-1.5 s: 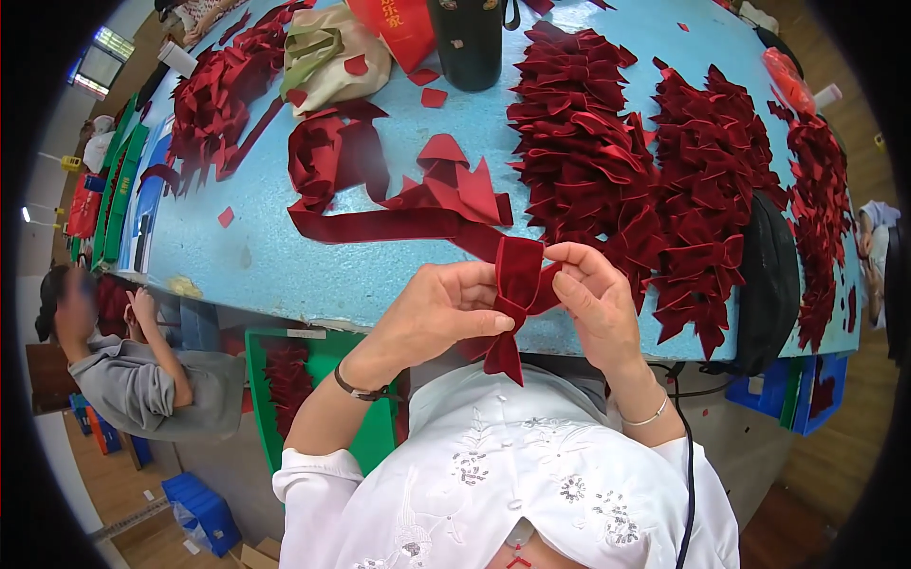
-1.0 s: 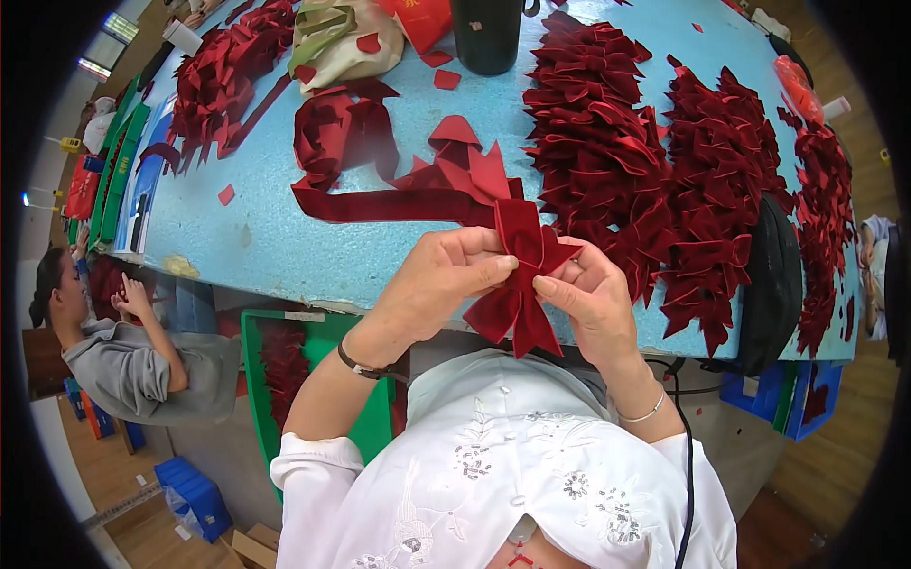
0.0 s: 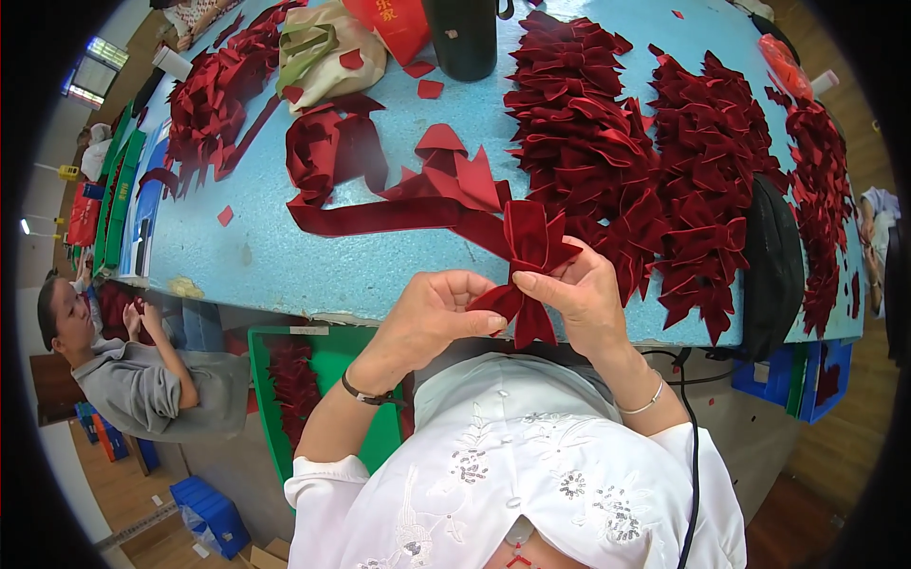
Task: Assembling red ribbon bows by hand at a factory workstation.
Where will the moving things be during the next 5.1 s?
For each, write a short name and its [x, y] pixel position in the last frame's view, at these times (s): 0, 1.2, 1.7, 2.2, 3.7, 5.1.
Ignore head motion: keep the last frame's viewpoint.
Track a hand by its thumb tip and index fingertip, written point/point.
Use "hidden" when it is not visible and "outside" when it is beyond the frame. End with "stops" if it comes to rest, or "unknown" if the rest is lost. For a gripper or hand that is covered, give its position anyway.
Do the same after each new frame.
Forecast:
red velvet ribbon bow: [530, 270] [507, 272] [491, 236] [495, 242] stops
left hand: [497, 319]/[502, 295] [501, 282]/[504, 263] [481, 243]/[481, 228] [500, 253]/[489, 232] [504, 241]/[496, 221] [500, 243]/[496, 224]
right hand: [521, 278]/[528, 244] [521, 264]/[517, 254] [549, 285]/[549, 277] [534, 287]/[540, 283] [522, 288]/[525, 281] [530, 280]/[539, 254]

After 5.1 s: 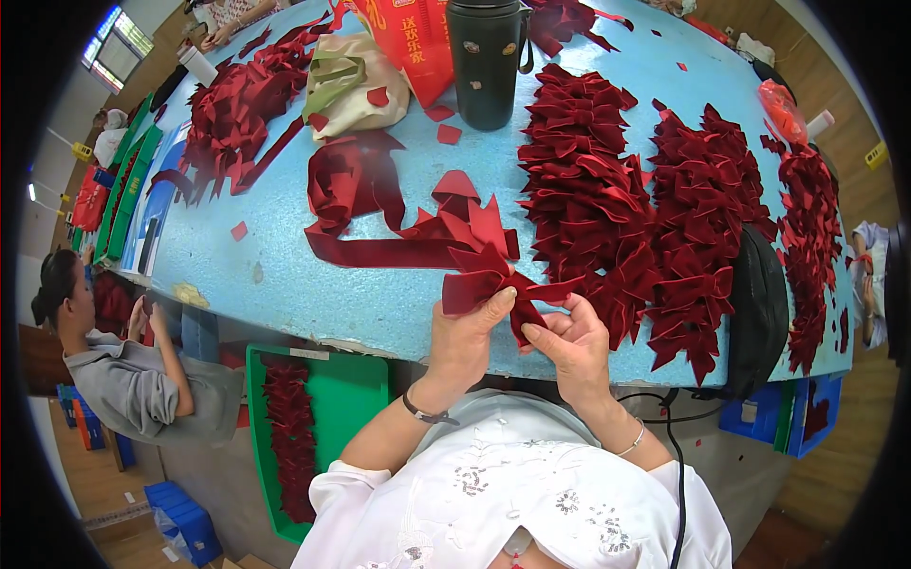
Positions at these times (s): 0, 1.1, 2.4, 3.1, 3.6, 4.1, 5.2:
red velvet ribbon bow: [508, 287] [529, 333] [530, 359] [526, 338] [520, 334] [521, 335] [530, 362]
left hand: [507, 288]/[504, 271] [529, 322]/[541, 314] [536, 356]/[538, 363] [526, 333]/[532, 323] [524, 329]/[527, 303] [526, 326]/[530, 308] [531, 353]/[537, 355]
right hand: [531, 323]/[540, 299] [541, 304]/[534, 301] [526, 318]/[534, 320] [531, 307]/[541, 307] [544, 314]/[543, 283] [541, 318]/[544, 281] [538, 322]/[542, 321]

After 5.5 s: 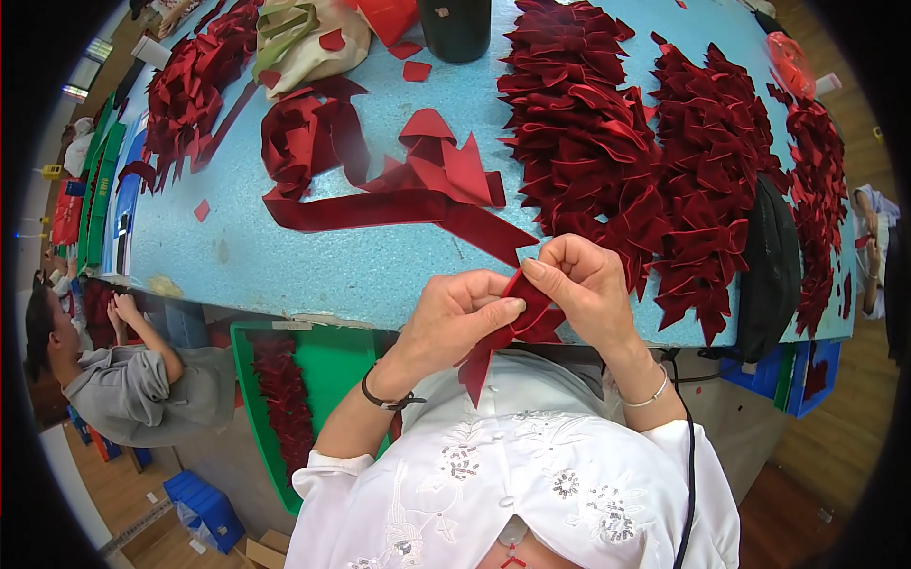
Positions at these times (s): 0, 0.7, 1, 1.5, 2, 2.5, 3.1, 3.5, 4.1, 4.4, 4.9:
red velvet ribbon bow: [517, 320] [509, 323] [509, 325] [505, 326] [503, 331] [481, 325] [443, 301] [431, 302] stops
left hand: [518, 300]/[527, 301] [512, 299]/[509, 307] [518, 318]/[517, 302] [510, 309]/[511, 308] [506, 321]/[501, 318] [484, 310]/[478, 308] [438, 280]/[430, 267] [433, 335]/[440, 301] [445, 341]/[443, 295] [444, 343]/[441, 292] [443, 342]/[438, 290]
right hand: [529, 265]/[541, 277] [518, 277]/[524, 286] [516, 281]/[527, 293] [520, 278]/[531, 294] [509, 280]/[516, 297] [498, 282]/[503, 290] [465, 281]/[465, 272] [460, 275]/[468, 267] [479, 270]/[480, 253] [474, 281]/[469, 263] [472, 271]/[466, 263]

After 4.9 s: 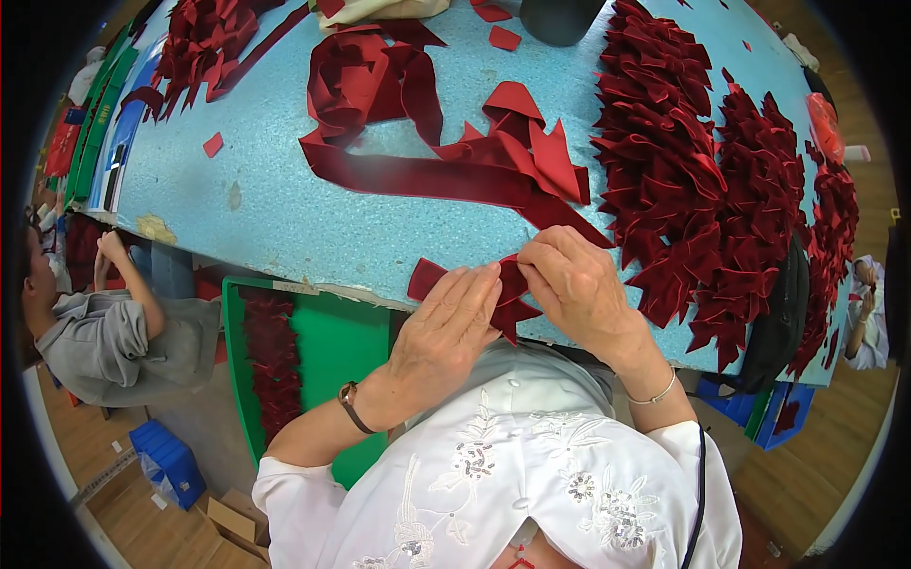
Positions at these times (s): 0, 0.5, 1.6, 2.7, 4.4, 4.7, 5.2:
right hand: [533, 265]/[531, 257] [529, 257]/[530, 250] [509, 258]/[515, 253] [532, 241]/[539, 240] [559, 253]/[568, 252] [514, 250]/[526, 248] [513, 248]/[522, 245]

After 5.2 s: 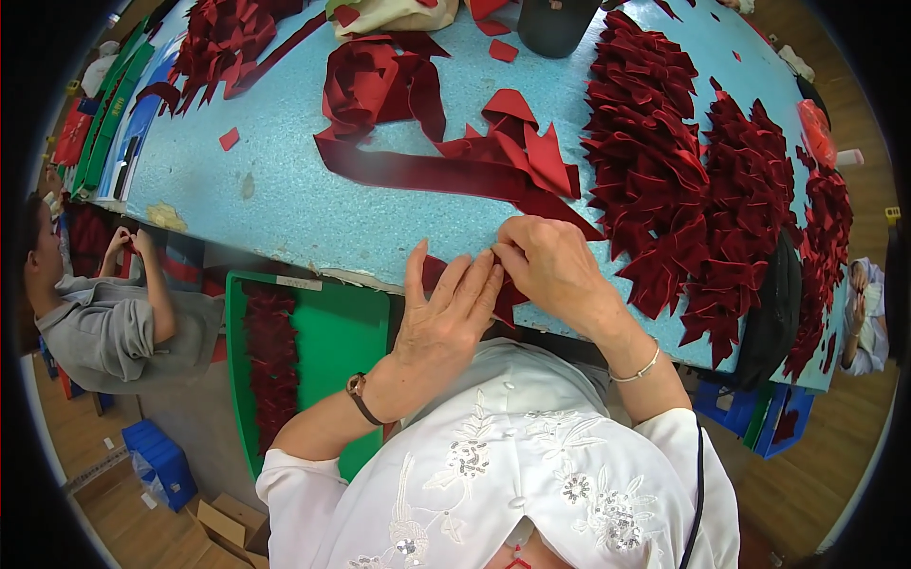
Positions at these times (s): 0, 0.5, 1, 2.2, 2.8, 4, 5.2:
red velvet ribbon bow: [480, 282] [470, 284] [457, 280] [461, 281] [459, 281] [459, 282] [472, 275]
left hand: [482, 323]/[494, 271] [459, 312]/[452, 256] [426, 279]/[428, 268] [384, 284]/[382, 280] [434, 298]/[442, 306] [390, 305]/[395, 330] [474, 287]/[488, 267]
right hand: [508, 241]/[516, 238] [522, 244]/[531, 239] [480, 277]/[487, 274] [478, 276]/[485, 273] [475, 275]/[482, 272] [474, 275]/[483, 273] [523, 325]/[518, 312]

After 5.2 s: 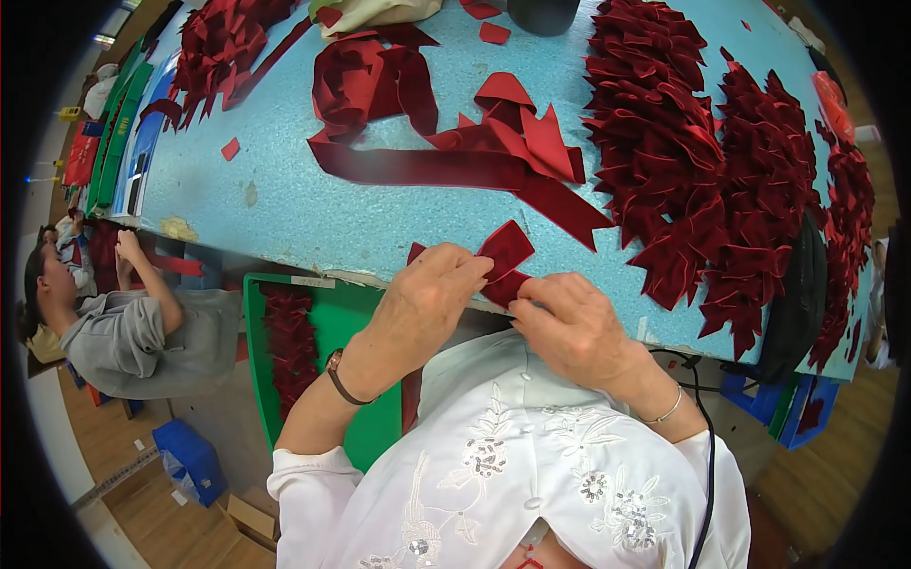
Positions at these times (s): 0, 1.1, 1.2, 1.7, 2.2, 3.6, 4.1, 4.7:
red velvet ribbon bow: [473, 270] [474, 272] [475, 274] [465, 270] [449, 261] [447, 267] [483, 275] [468, 284]
left hand: [478, 281]/[491, 261] [467, 283]/[486, 261] [469, 285]/[488, 262] [464, 277]/[484, 254] [495, 275]/[502, 257] [448, 251]/[439, 224] [477, 277]/[459, 262] [470, 297]/[457, 281]
right hand: [530, 320]/[524, 307] [511, 344]/[499, 313] [514, 346]/[504, 315] [514, 342]/[511, 314] [476, 283]/[477, 221] [583, 263]/[579, 236] [592, 280]/[573, 277] [605, 281]/[594, 279]

